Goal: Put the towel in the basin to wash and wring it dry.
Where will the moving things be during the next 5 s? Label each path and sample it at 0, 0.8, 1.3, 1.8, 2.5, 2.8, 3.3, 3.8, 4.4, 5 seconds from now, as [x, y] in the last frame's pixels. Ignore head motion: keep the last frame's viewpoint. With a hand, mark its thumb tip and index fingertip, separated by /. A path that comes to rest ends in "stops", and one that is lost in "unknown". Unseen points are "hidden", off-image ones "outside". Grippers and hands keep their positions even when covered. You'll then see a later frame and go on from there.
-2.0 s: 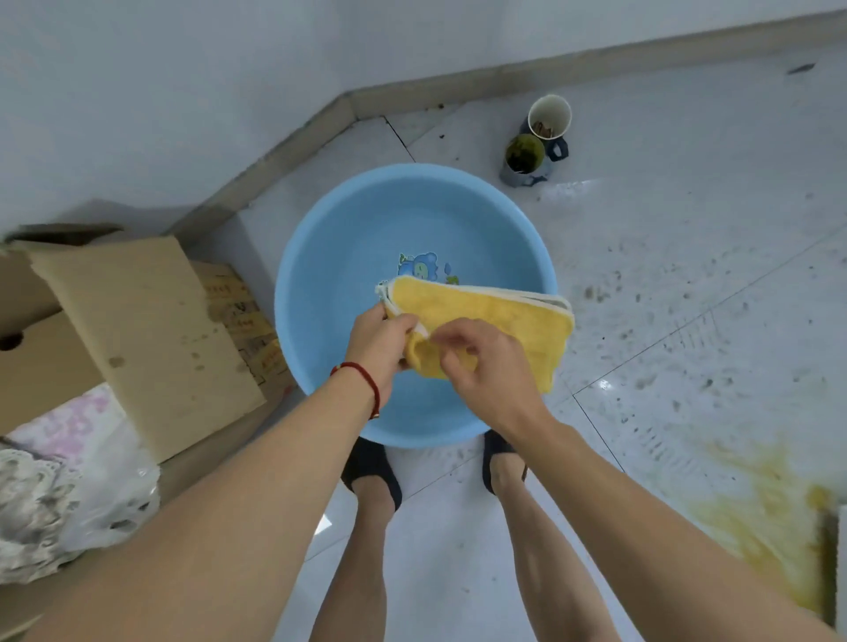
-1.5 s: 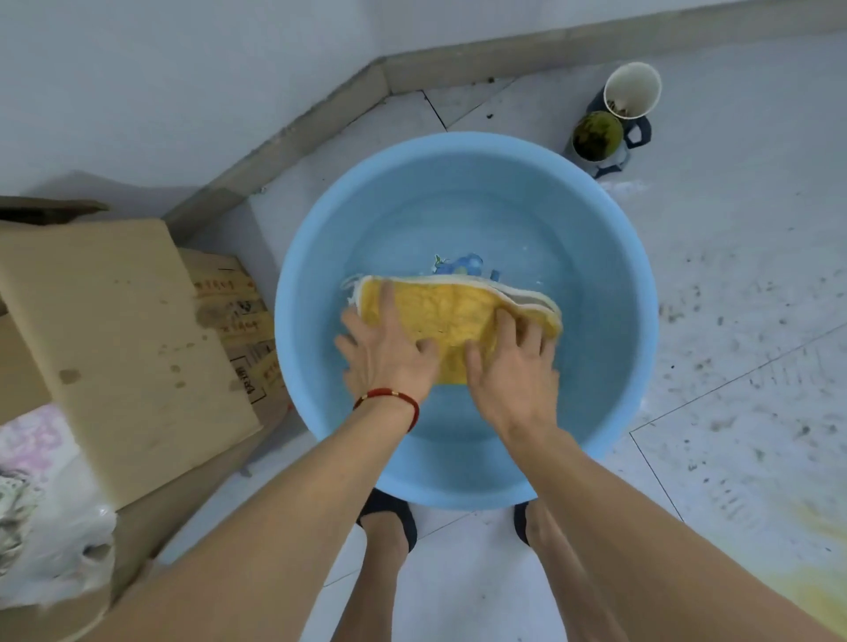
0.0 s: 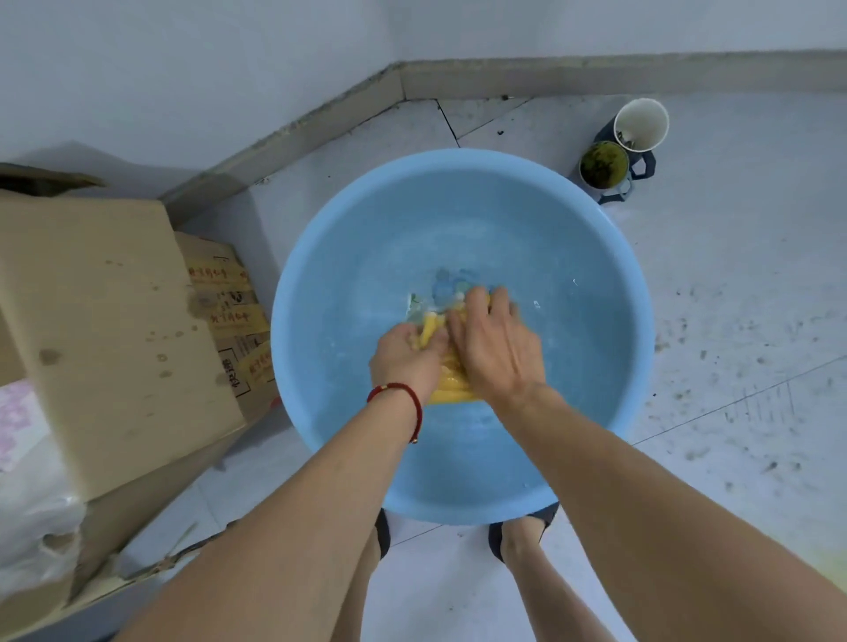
yellow towel with white trim: [447, 360] [450, 355] [438, 357] [490, 396] [521, 551] hidden [475, 481] [534, 538] [488, 568] outside
left hand: [443, 323]/[432, 340] [417, 316]/[417, 331] [416, 299]/[431, 338] [526, 326]/[513, 351] [583, 629]/[550, 436] unknown
right hand: [457, 311]/[476, 310] [484, 322]/[502, 294] [432, 291]/[443, 336] [478, 440]/[492, 268] unknown

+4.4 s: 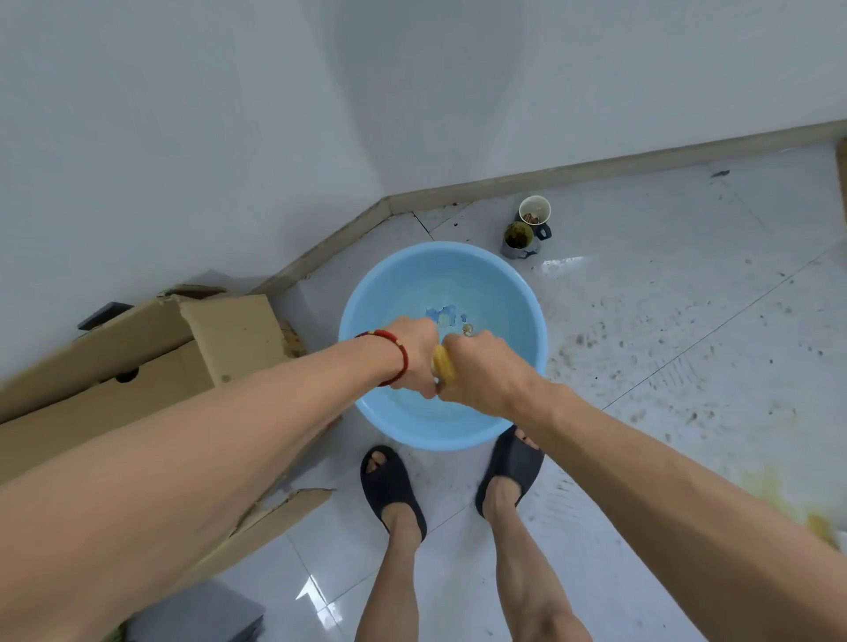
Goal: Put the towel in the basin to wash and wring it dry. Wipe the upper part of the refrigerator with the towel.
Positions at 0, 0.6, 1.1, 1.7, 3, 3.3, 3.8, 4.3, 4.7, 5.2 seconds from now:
yellow towel with white trim: [443, 363] [448, 365] [436, 353] [387, 307] hidden hidden hidden hidden hidden hidden
left hand: [425, 388]/[417, 376] [424, 327]/[429, 334] [414, 358]/[419, 353] [405, 358]/[367, 333] unknown
right hand: [442, 387]/[459, 368] [411, 386]/[396, 383] [442, 349]/[436, 328] [407, 373]/[419, 291] unknown

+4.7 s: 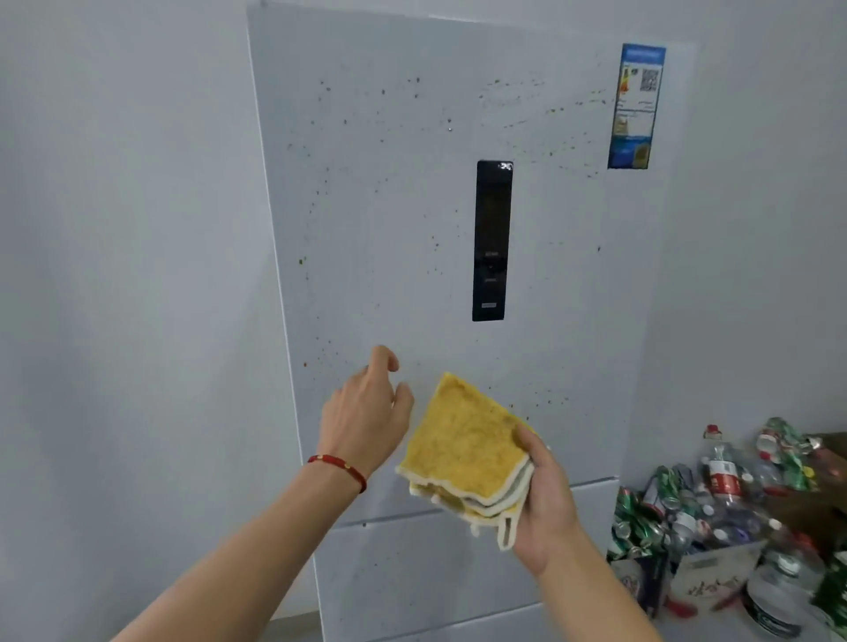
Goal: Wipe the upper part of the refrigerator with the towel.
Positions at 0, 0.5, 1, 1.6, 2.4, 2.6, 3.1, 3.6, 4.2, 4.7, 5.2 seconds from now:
yellow towel with white trim: [466, 453] [415, 166] [332, 70] [364, 85] [599, 95] [611, 103] [469, 77] [500, 98] [442, 105] [422, 109] [500, 94]
left hand: [404, 378]/[394, 368] [307, 189]/[314, 161] [233, 50]/[228, 21] [293, 52]/[293, 22] [446, 24]/[450, 7] [445, 37]/[448, 6] [266, 87]/[248, 16] [268, 92]/[229, 21] [273, 115]/[246, 47] [298, 113]/[278, 50] [296, 105]/[294, 43]
right hand: [516, 422]/[472, 422] [357, 207]/[407, 131] [274, 86]/[292, 8] [314, 112]/[316, 29] [550, 113]/[580, 45] [570, 77]/[629, 48] [421, 72]/[452, 8] [462, 104]/[483, 46] [413, 113]/[433, 55] [400, 101]/[390, 58] [454, 82]/[486, 30]

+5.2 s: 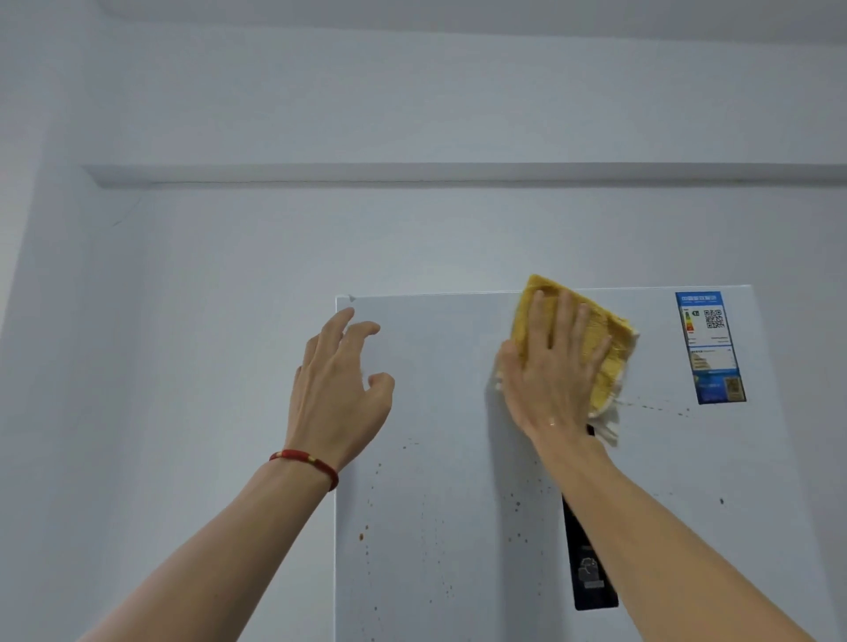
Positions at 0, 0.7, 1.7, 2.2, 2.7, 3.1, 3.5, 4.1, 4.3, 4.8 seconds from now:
yellow towel with white trim: [568, 347] [742, 348] [613, 436] [539, 433] [573, 454] [400, 522] [613, 530] [779, 497] [749, 532] [620, 510]
left hand: [374, 379]/[376, 329] [512, 374]/[525, 323] [332, 463]/[321, 425] [297, 476]/[297, 452] [274, 490]/[290, 471] [331, 493]/[318, 456] [353, 520]/[355, 466] [551, 549]/[570, 491] [553, 543]/[572, 504] [407, 586]/[426, 551]
right hand: [520, 340]/[543, 296] [701, 331]/[737, 301] [554, 435]/[590, 389] [490, 437]/[517, 384] [526, 456]/[559, 409] [359, 579]/[343, 511] [583, 493]/[640, 478] [740, 483]/[792, 457] [695, 504]/[753, 481] [568, 498]/[615, 461]

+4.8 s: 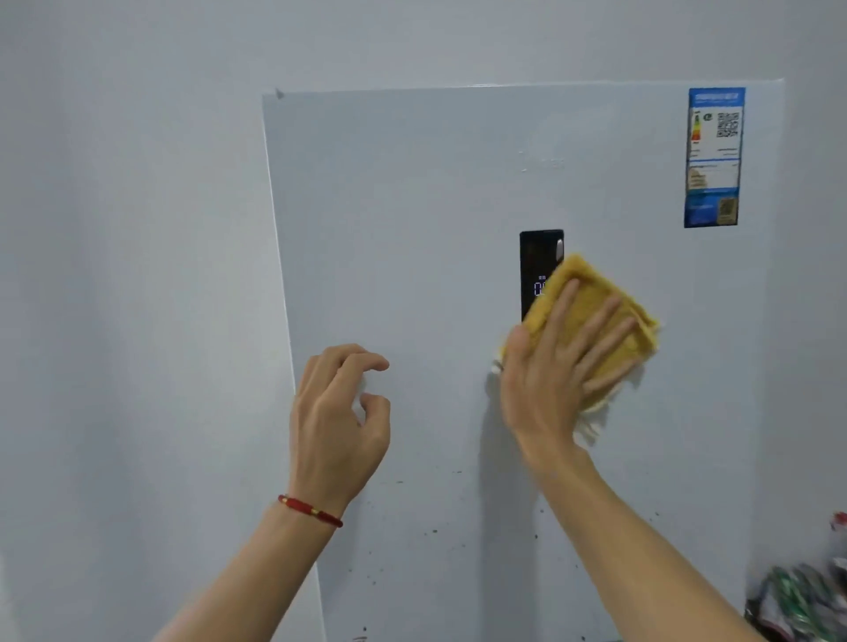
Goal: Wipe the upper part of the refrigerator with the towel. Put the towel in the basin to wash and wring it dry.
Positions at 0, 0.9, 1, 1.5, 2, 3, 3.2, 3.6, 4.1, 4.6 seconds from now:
yellow towel with white trim: [578, 334] [351, 390] [396, 390] [348, 410] [701, 387] outside hidden hidden hidden hidden
left hand: [360, 398]/[379, 369] [246, 394]/[266, 370] [254, 403]/[270, 373] [259, 405]/[266, 374] [429, 441]/[408, 382] outside unknown
right hand: [528, 324]/[582, 288] [320, 433]/[300, 389] [379, 439]/[355, 394] [313, 446]/[300, 400] [656, 393]/[683, 349] outside unknown

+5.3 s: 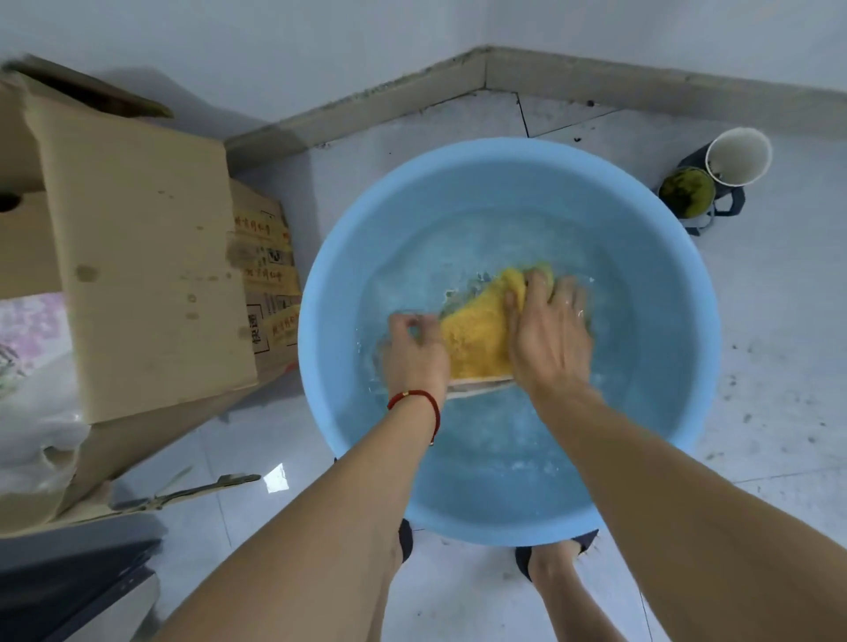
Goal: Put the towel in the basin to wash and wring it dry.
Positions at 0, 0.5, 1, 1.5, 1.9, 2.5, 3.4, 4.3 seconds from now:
yellow towel with white trim: [483, 334] [467, 331] [480, 326] [485, 318] [467, 324] [471, 336] [504, 394] [564, 467]
left hand: [427, 311]/[424, 319] [461, 317]/[484, 342] [451, 299]/[472, 336] [407, 301]/[403, 319] [455, 328]/[467, 351] [456, 302]/[475, 333] [586, 348]/[589, 390] [506, 385]/[528, 397]
right hand: [519, 293]/[536, 282] [454, 284]/[473, 303] [495, 298]/[481, 309] [509, 286]/[530, 281] [452, 283]/[460, 318] [465, 297]/[459, 316] [471, 440]/[508, 344] [680, 190]/[492, 319]

